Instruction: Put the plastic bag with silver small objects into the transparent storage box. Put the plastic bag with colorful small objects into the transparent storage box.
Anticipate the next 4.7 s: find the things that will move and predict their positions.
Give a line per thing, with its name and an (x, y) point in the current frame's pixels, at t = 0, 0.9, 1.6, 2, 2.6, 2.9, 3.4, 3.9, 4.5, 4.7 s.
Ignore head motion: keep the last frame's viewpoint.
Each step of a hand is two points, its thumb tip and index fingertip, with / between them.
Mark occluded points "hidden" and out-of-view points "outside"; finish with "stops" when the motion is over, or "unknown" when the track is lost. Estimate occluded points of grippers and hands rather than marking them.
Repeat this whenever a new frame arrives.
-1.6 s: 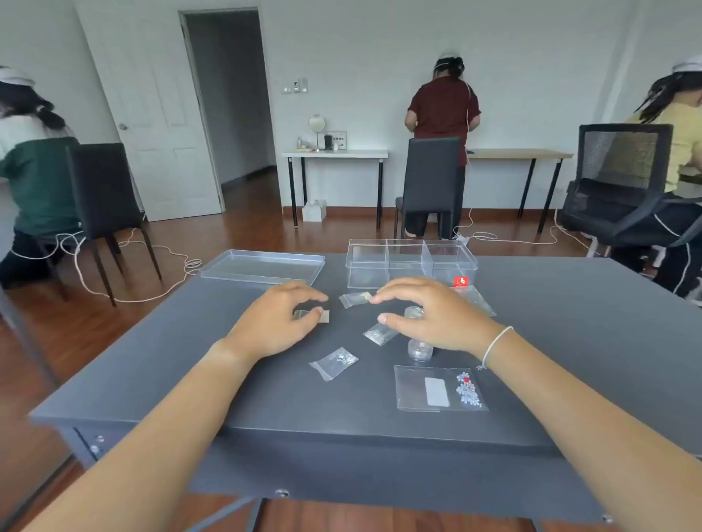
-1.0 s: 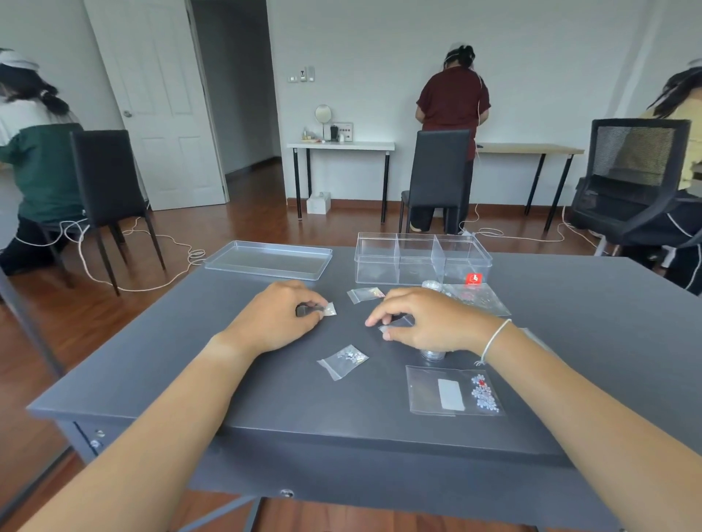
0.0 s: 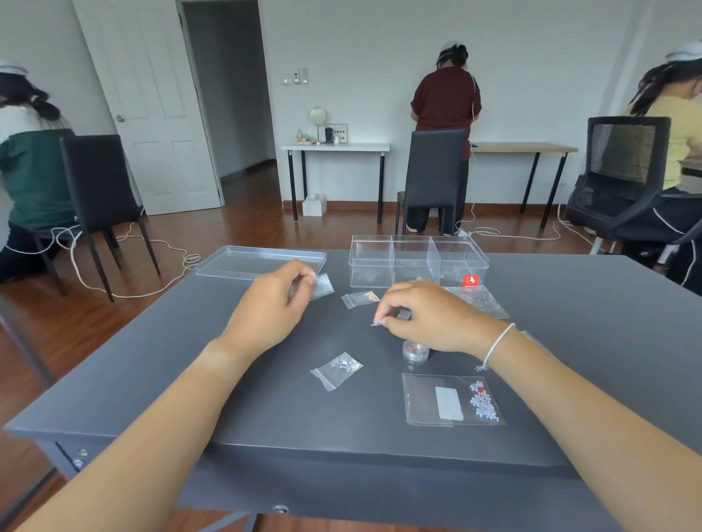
small zip bag of silver pieces: (320, 286) (360, 240) (361, 266) (361, 266) hidden hidden hidden hidden hidden hidden
small zip bag of silver pieces: (384, 320) (397, 232) (384, 246) (372, 254) (364, 267) stops
small zip bag of iridescent silver pieces: (337, 371) (337, 371) (337, 371) (337, 371) (337, 371) (337, 371) (337, 370) (345, 364) (350, 243) (358, 231)
small zip bag of colorful pieces: (360, 299) (360, 299) (360, 299) (360, 299) (360, 299) (360, 299) (360, 306) (364, 307) (393, 253) (396, 241)
left hand: (309, 277)/(313, 288) (353, 226)/(362, 225) (355, 240)/(363, 234) (334, 243)/(345, 240) (337, 299)/(342, 299) (337, 323)/(344, 317) (329, 402)/(348, 372) (336, 371)/(343, 370) (342, 234)/(351, 228) (351, 222)/(360, 213)
right hand: (383, 315)/(376, 325) (406, 236)/(377, 223) (393, 227)/(377, 228) (375, 241)/(362, 240) (377, 266)/(362, 272) (360, 294)/(347, 292) (356, 308)/(348, 304) (364, 309)/(353, 308) (398, 245)/(386, 237) (401, 232)/(394, 224)

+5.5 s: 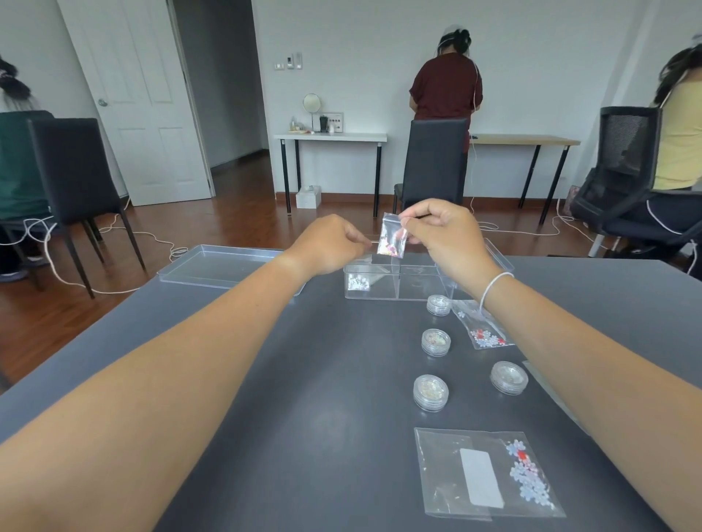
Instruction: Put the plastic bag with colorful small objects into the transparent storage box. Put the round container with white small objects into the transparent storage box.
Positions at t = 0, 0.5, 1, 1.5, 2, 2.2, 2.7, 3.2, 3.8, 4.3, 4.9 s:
small zip bag of colorful pieces: (392, 236) (377, 252) (372, 283) stops
round clear jar of white pieces: (435, 342) (435, 342) (435, 342) (435, 342) (435, 342) (436, 342) (432, 338) (421, 290) (407, 231) (412, 253) (407, 270)
round clear jar of white pieces: (439, 305) (439, 305) (439, 305) (439, 305) (439, 305) (437, 305) (441, 306) (443, 306) (448, 268) (457, 260) (460, 255)
left hand: (364, 246)/(373, 247) (338, 239)/(353, 237) (364, 264)/(380, 259) (426, 305)/(438, 298) (454, 348)/(452, 332) (452, 349)/(451, 333) (447, 342)/(445, 336) (426, 294)/(435, 289) (414, 230)/(412, 229) (419, 253)/(416, 250) (417, 251)/(415, 248)
right hand: (404, 221)/(398, 221) (384, 231)/(376, 239) (384, 242)/(377, 255) (438, 271)/(433, 270) (442, 278)/(439, 279) (432, 295)/(429, 290) (435, 303)/(432, 296) (433, 306)/(440, 304) (448, 268)/(458, 267) (457, 260)/(464, 256) (460, 255)/(466, 253)

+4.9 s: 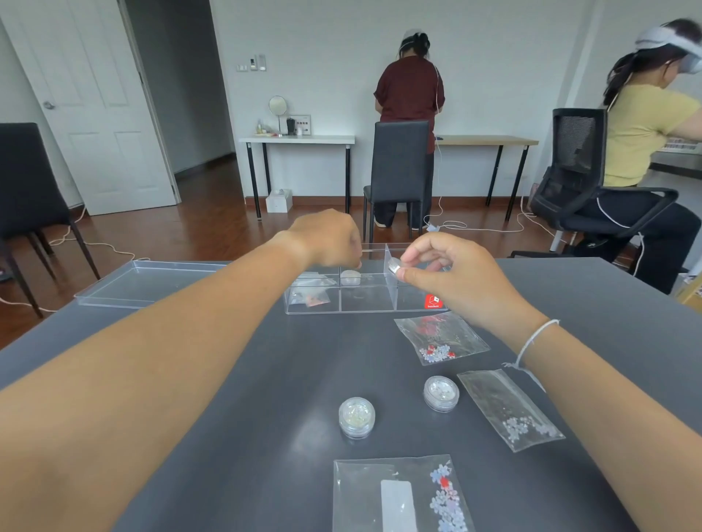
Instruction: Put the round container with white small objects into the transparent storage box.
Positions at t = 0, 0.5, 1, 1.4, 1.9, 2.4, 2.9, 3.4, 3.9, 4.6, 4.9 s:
round clear jar of white pieces: (395, 265) (379, 251) (362, 268) (367, 275) stops
round clear jar of white pieces: (356, 417) (356, 417) (356, 417) (356, 417) (356, 417) (356, 417) (357, 409) (338, 317) (328, 273) (354, 264) (357, 266)
round clear jar of white pieces: (441, 394) (441, 394) (441, 394) (441, 394) (441, 394) (441, 394) (432, 370) (394, 261) (372, 276) (378, 288) (378, 288)
left hand: (361, 259)/(360, 256) (307, 270)/(310, 255) (296, 277)/(300, 264) (296, 276)/(300, 263) (311, 268)/(317, 253) (373, 415)/(381, 384) (361, 433)/(377, 406) (343, 328)/(354, 310) (332, 278)/(339, 261) (358, 269)/(368, 257) (357, 269)/(368, 258)
right hand: (393, 265)/(400, 263) (371, 249)/(381, 248) (360, 265)/(364, 265) (361, 263)/(373, 267) (384, 299)/(392, 308) (419, 420)/(420, 393) (414, 393)/(411, 366) (382, 271)/(400, 260) (367, 283)/(377, 275) (383, 256)/(393, 261) (402, 276)/(405, 281)

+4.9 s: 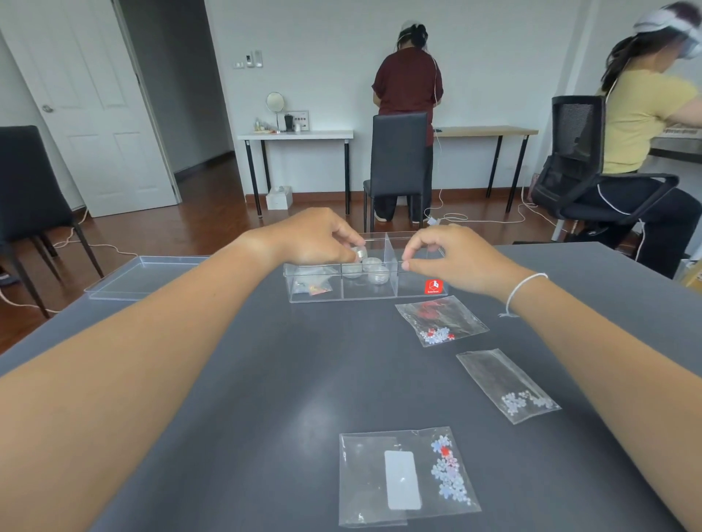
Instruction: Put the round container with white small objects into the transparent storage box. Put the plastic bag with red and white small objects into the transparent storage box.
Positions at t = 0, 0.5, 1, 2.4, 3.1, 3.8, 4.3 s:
round clear jar of white pieces: (358, 253) (352, 270) (355, 280) stops
white-labeled bag of white and red flowers: (406, 476) (406, 476) (406, 476) (402, 480) (388, 419) (379, 234) (388, 230)
clear bag of red and white pieces: (441, 320) (441, 320) (441, 320) (434, 326) (444, 325) (447, 216) (418, 278)
left hand: (357, 257)/(368, 247) (362, 271)/(367, 266) (361, 269)/(368, 263) (450, 474)/(473, 440) (413, 383)/(408, 372) (361, 205)/(384, 201) (375, 201)/(387, 190)
right hand: (401, 263)/(404, 267) (411, 267)/(410, 271) (411, 268)/(411, 271) (443, 324)/(457, 324) (449, 300)/(451, 297) (471, 191)/(455, 188) (418, 229)/(412, 226)

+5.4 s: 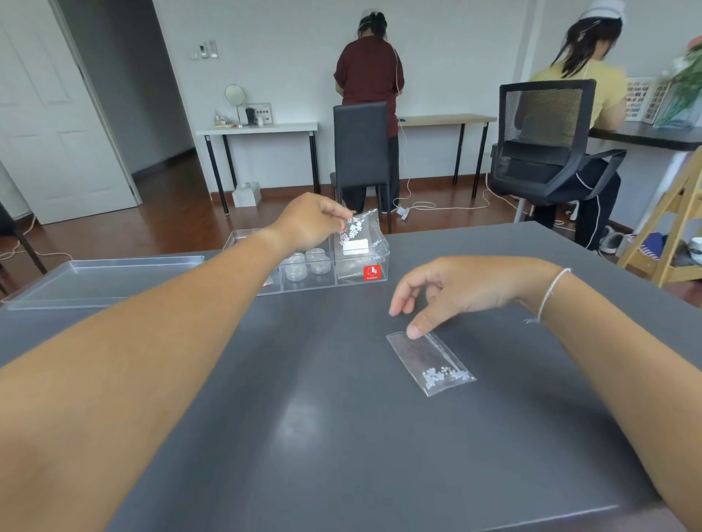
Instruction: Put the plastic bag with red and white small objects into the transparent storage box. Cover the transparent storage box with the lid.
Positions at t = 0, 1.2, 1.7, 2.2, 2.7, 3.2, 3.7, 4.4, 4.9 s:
clear bag of silvery white flowers: (430, 361) (384, 303) (359, 219) (346, 237) hidden hidden hidden hidden hidden
clear rectangular box lid: (104, 281) (104, 281) (104, 281) (104, 281) (104, 281) (92, 287) (90, 287) (91, 235) (249, 189)
left hand: (345, 221)/(352, 216) (232, 248)/(237, 245) (233, 249)/(230, 238) (233, 249)/(231, 238) (148, 256)/(155, 243) (66, 308)/(85, 293) (49, 316)/(64, 299) (2, 256)/outside (156, 195)/(151, 173)
right hand: (401, 333)/(389, 317) (381, 273)/(385, 269) (352, 185)/(346, 187) (344, 223)/(330, 234) (233, 232)/(222, 231) (153, 302)/(151, 291) (149, 292)/(143, 301) (227, 209)/(214, 217) (358, 185)/(356, 156)

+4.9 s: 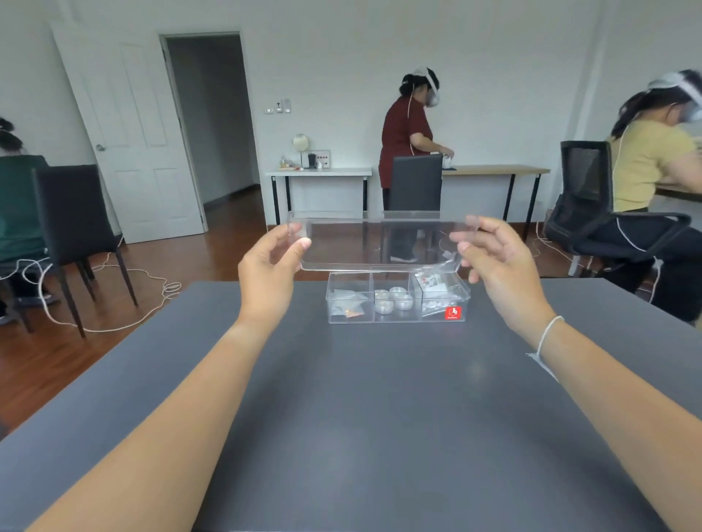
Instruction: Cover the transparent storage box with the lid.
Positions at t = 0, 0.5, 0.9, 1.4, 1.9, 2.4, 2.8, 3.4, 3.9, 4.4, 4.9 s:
clear rectangular box lid: (378, 241) (399, 242) (403, 255) (401, 265) (395, 272) (396, 275) (396, 276) stops
left hand: (305, 240)/(304, 224) (325, 249)/(320, 240) (349, 262)/(335, 242) (361, 278)/(355, 252) (352, 280)/(347, 257) (349, 285)/(332, 265) (348, 288)/(333, 268) (348, 295)/(341, 270) (344, 297)/(333, 273) (344, 296)/(330, 272) (330, 306)/(304, 278)
right hand: (460, 243)/(463, 222) (472, 254)/(482, 249) (473, 261)/(470, 258) (471, 269)/(468, 268) (461, 274)/(461, 270) (460, 276)/(461, 270) (460, 276)/(462, 271) (458, 283)/(460, 278) (455, 284)/(454, 278) (455, 287)/(456, 276) (452, 308)/(464, 286)

